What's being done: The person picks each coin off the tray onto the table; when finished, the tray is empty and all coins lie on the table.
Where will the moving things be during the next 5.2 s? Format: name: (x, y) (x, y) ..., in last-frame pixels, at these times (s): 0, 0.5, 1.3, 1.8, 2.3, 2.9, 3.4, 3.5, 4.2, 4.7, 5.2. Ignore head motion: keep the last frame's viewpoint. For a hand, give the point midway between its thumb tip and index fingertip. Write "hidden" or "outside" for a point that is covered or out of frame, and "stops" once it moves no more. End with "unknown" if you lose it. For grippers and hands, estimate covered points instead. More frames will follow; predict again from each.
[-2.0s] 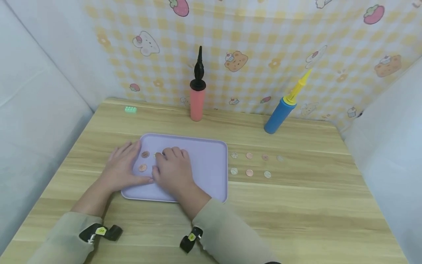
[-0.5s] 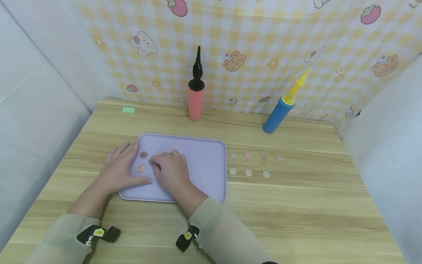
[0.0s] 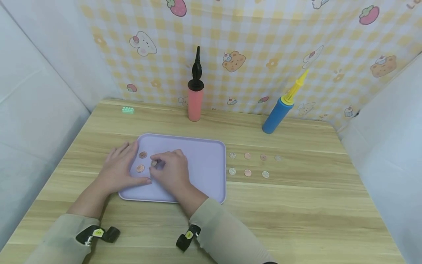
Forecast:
silver coin: (154, 163) (155, 161) (157, 167) (166, 170) (184, 171) (204, 170) (219, 170) (223, 170) (256, 171) (280, 173) (282, 175)
right hand: (147, 163) (148, 161) (149, 168) (159, 171) (177, 172) (198, 172) (213, 172) (217, 172) (251, 173) (276, 174) (279, 176)

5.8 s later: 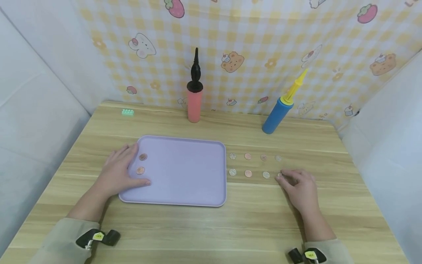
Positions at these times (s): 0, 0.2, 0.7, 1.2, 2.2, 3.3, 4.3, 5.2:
right hand: (278, 177) (279, 177) (277, 170) (256, 166) (172, 168) (137, 169) (138, 177) (139, 170)

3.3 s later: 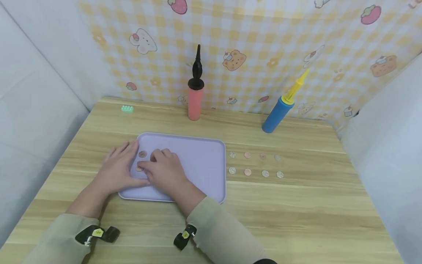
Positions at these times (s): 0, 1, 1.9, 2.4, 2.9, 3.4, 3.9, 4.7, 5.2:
shiny copper coin: (139, 169) hidden (143, 168) (146, 171) (153, 173) (168, 178) (185, 178) (213, 172) (243, 164)
right hand: (137, 167) (138, 175) (139, 168) (138, 171) (145, 175) (161, 181) (179, 181) (207, 174) (237, 166)

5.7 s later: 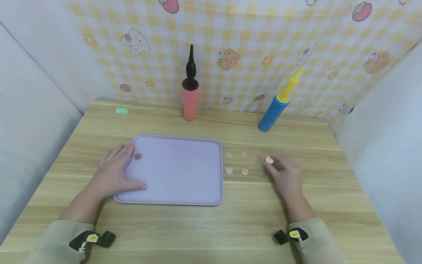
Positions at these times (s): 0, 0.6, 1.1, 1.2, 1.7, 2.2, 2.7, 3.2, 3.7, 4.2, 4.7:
shiny copper coin: (270, 160) (293, 157) (287, 157) stops
right hand: (266, 161) (289, 156) (287, 157) (287, 157) (287, 156) (287, 156) (269, 154) (229, 159) (197, 162) (164, 168) (142, 163)

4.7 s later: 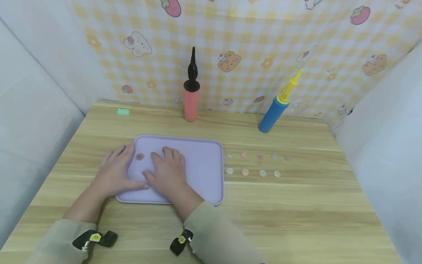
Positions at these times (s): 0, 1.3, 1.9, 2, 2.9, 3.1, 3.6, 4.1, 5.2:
darker copper coin: (140, 156) hidden (142, 165) (143, 165) (151, 171) (160, 169) (184, 167) (197, 171) (269, 169)
right hand: (144, 163) (138, 171) (134, 166) (134, 165) (144, 173) (153, 170) (177, 168) (191, 173) (264, 172)

